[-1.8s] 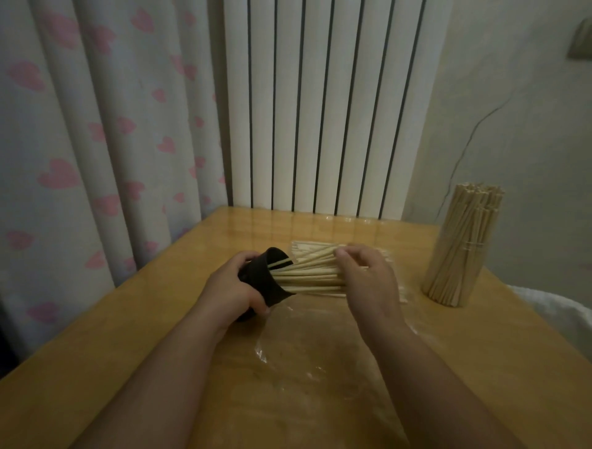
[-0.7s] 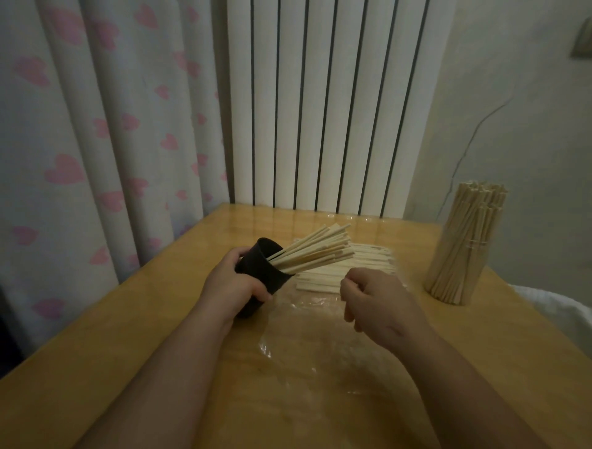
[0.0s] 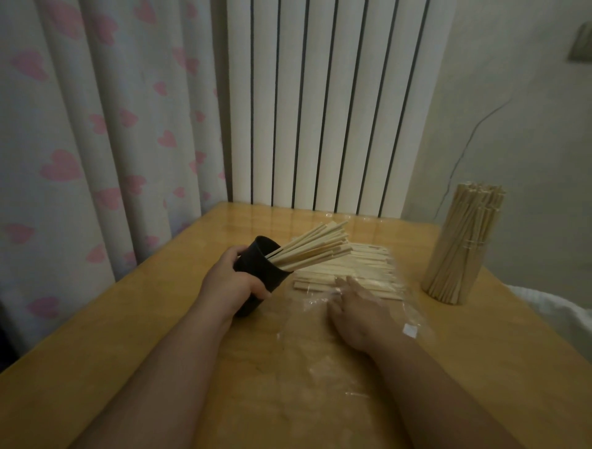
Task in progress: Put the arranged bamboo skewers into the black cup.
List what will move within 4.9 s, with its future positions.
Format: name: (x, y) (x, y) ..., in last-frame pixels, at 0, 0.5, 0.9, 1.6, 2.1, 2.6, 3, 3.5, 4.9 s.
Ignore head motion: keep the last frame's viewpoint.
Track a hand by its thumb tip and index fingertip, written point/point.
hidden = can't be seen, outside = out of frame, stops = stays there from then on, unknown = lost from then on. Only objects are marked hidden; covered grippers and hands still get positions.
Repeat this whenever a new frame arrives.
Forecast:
large bundle of bamboo skewers: (310, 249) (313, 251) (311, 251) (312, 252) (310, 250) (309, 249) (314, 255) (316, 258) (314, 268)
small bunch of bamboo skewers: hidden hidden (346, 301) (348, 323) (364, 321) (361, 272) (382, 259) (399, 249) (315, 268)
left hand: (269, 293)/(256, 246) (268, 293)/(259, 245) (269, 295)/(259, 247) (270, 296)/(259, 246) (269, 294)/(258, 247) (268, 294)/(259, 248) (269, 299)/(263, 248) (269, 302)/(265, 248) (272, 307)/(269, 250)
right hand: (333, 297)/(336, 276) (335, 297)/(330, 290) (334, 294)/(334, 289) (341, 318)/(331, 310) (338, 316)/(334, 313) (349, 247)/(355, 267) (361, 233)/(359, 238) (386, 225)/(377, 230) (355, 242)/(339, 230)

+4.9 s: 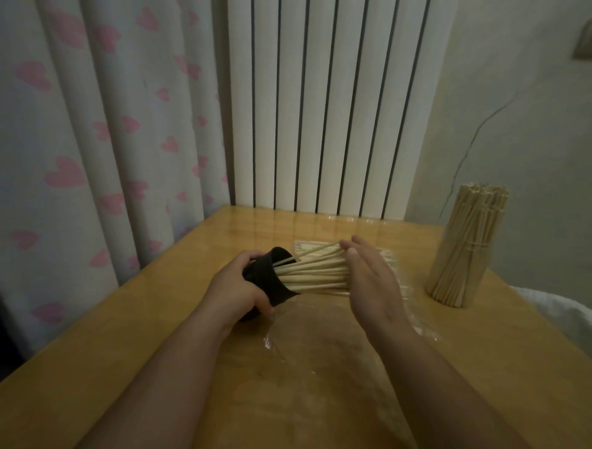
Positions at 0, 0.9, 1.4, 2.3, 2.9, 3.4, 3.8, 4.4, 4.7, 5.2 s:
large bundle of bamboo skewers: (315, 271) (313, 255) (312, 253) (314, 254) (313, 253) (311, 254) (311, 254) (311, 265) (316, 270) (320, 267)
small bunch of bamboo skewers: hidden hidden hidden (351, 306) (352, 328) (364, 313) (370, 269) (386, 260) (371, 258) (323, 264)
left hand: (274, 311)/(270, 253) (271, 300)/(260, 250) (272, 299)/(261, 251) (271, 300)/(262, 251) (271, 300)/(260, 250) (269, 300)/(260, 252) (270, 301)/(262, 251) (270, 306)/(267, 252) stops
right hand: (356, 245)/(340, 233) (343, 285)/(338, 302) (332, 308)/(334, 276) (343, 300)/(334, 297) (344, 322)/(342, 316) (318, 310)/(331, 308) (354, 244)/(358, 259) (378, 231)/(355, 241) (364, 235)/(350, 254) (356, 242)/(352, 237)

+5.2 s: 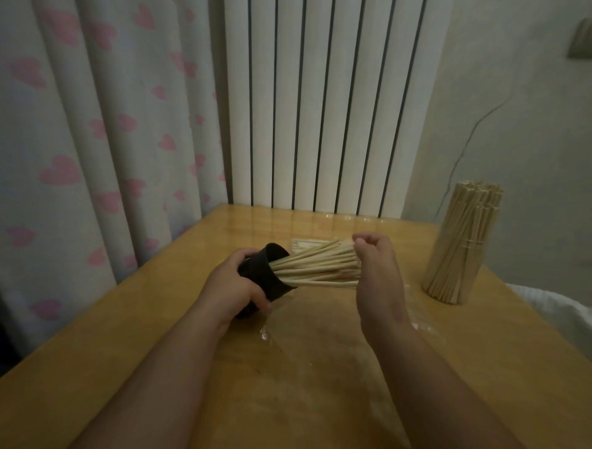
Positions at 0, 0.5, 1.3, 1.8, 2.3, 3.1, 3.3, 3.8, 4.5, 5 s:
black cup: (263, 277) (261, 276) (255, 272) (250, 269) (253, 269) (253, 270) stops
large bundle of bamboo skewers: (316, 264) (316, 262) (302, 237) (290, 230) (295, 232) (294, 233) (298, 236) (302, 240) stops
small bunch of bamboo skewers: hidden hidden hidden hidden hidden hidden hidden (350, 327) (350, 326) (354, 313)
flat pile of bamboo skewers: hidden hidden (344, 279) (344, 278) (342, 278) (349, 315) (351, 317) (348, 307) stops
left hand: (270, 305)/(267, 250) (271, 304)/(265, 249) (269, 288)/(246, 247) (264, 282)/(246, 250) (267, 283)/(247, 249) (270, 287)/(249, 250) (268, 291)/(249, 252) (270, 292)/(252, 252) stops
right hand: (352, 239)/(348, 235) (367, 239)/(348, 227) (331, 308)/(338, 280) (326, 277)/(335, 268) (313, 272)/(329, 269) (323, 300)/(330, 298) (323, 301)/(329, 295) (322, 328)/(321, 316) (323, 324)/(322, 312) (329, 305)/(323, 299)

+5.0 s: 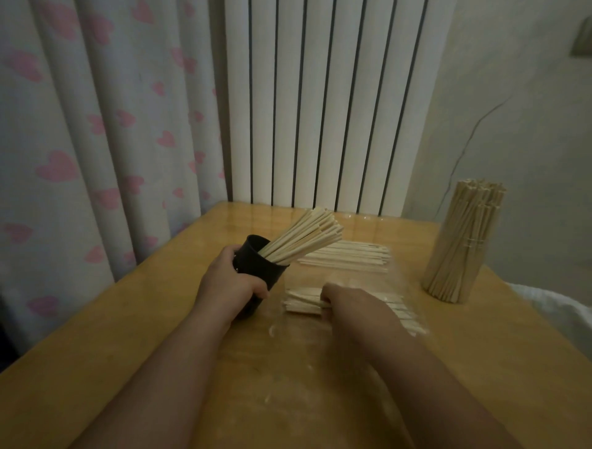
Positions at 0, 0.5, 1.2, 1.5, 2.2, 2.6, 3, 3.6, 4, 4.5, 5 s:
large bundle of bamboo skewers: (302, 238) (303, 241) (304, 243) (308, 247) (311, 255) (310, 248) (304, 241) stops
small bunch of bamboo skewers: (353, 312) (361, 275) (390, 244) (357, 253) (314, 259) hidden hidden hidden hidden hidden hidden
left hand: (270, 291)/(252, 247) (265, 294)/(256, 250) (268, 297)/(260, 247) (267, 301)/(262, 246) (270, 303)/(266, 246) (270, 300)/(263, 247) stops
right hand: (328, 303)/(322, 298) (326, 255)/(339, 277) (379, 225)/(374, 221) (361, 228)/(343, 242) (351, 237)/(334, 230) (359, 236)/(339, 216) (364, 259)/(353, 262) (331, 320)/(317, 295) (328, 310)/(321, 303) (325, 314)/(323, 305) (319, 298)/(321, 303)

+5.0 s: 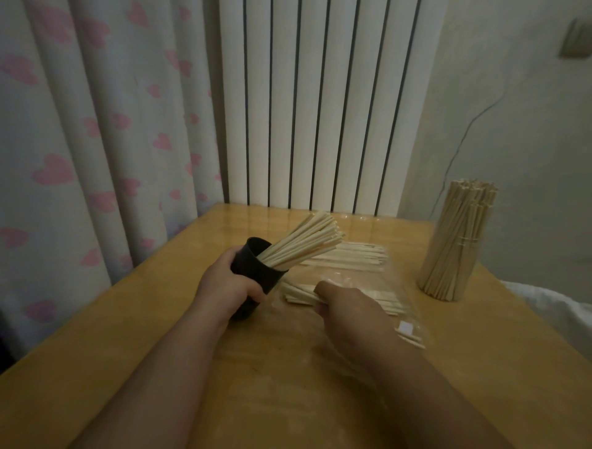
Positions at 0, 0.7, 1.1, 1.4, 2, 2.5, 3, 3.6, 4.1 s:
large bundle of bamboo skewers: (302, 243) (301, 242) (304, 246) (307, 247) (308, 255) (314, 257) (311, 255) (304, 244) (305, 244)
small bunch of bamboo skewers: (351, 312) (371, 269) (381, 261) (386, 253) (353, 257) (322, 262) (311, 260) hidden hidden
right hand: (317, 298)/(319, 303) (338, 258)/(350, 272) (363, 226)/(369, 247) (364, 229)/(361, 231) (339, 232)/(342, 238) (366, 228)/(356, 224) (353, 232)/(338, 218) (361, 258)/(349, 259) (315, 325)/(314, 291)

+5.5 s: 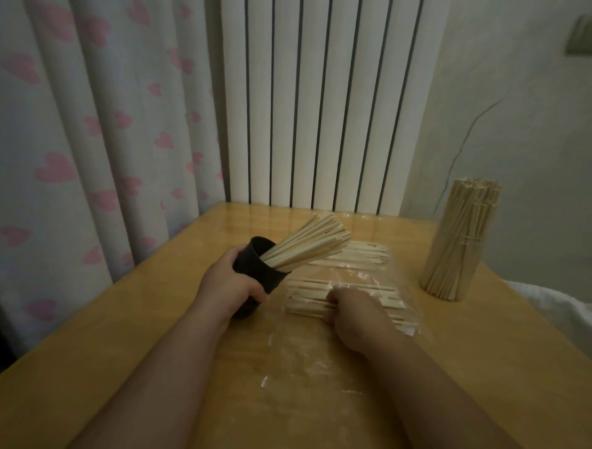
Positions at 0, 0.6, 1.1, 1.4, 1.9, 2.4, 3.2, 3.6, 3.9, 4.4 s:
large bundle of bamboo skewers: (307, 243) (306, 242) (304, 240) (307, 245) (312, 256) (315, 259) (319, 260) (316, 256) (314, 255) (302, 238)
small bunch of bamboo skewers: (351, 314) (355, 304) (370, 272) (383, 266) (400, 251) (367, 250) (326, 254) (318, 251) (314, 250) hidden
right hand: (328, 309)/(325, 306) (326, 296)/(325, 298) (329, 256)/(347, 270) (363, 227)/(366, 246) (383, 211)/(372, 222) (362, 221)/(355, 239) (379, 228)/(361, 216) (378, 227)/(356, 214) (365, 227)/(348, 210) (350, 258)/(349, 246)

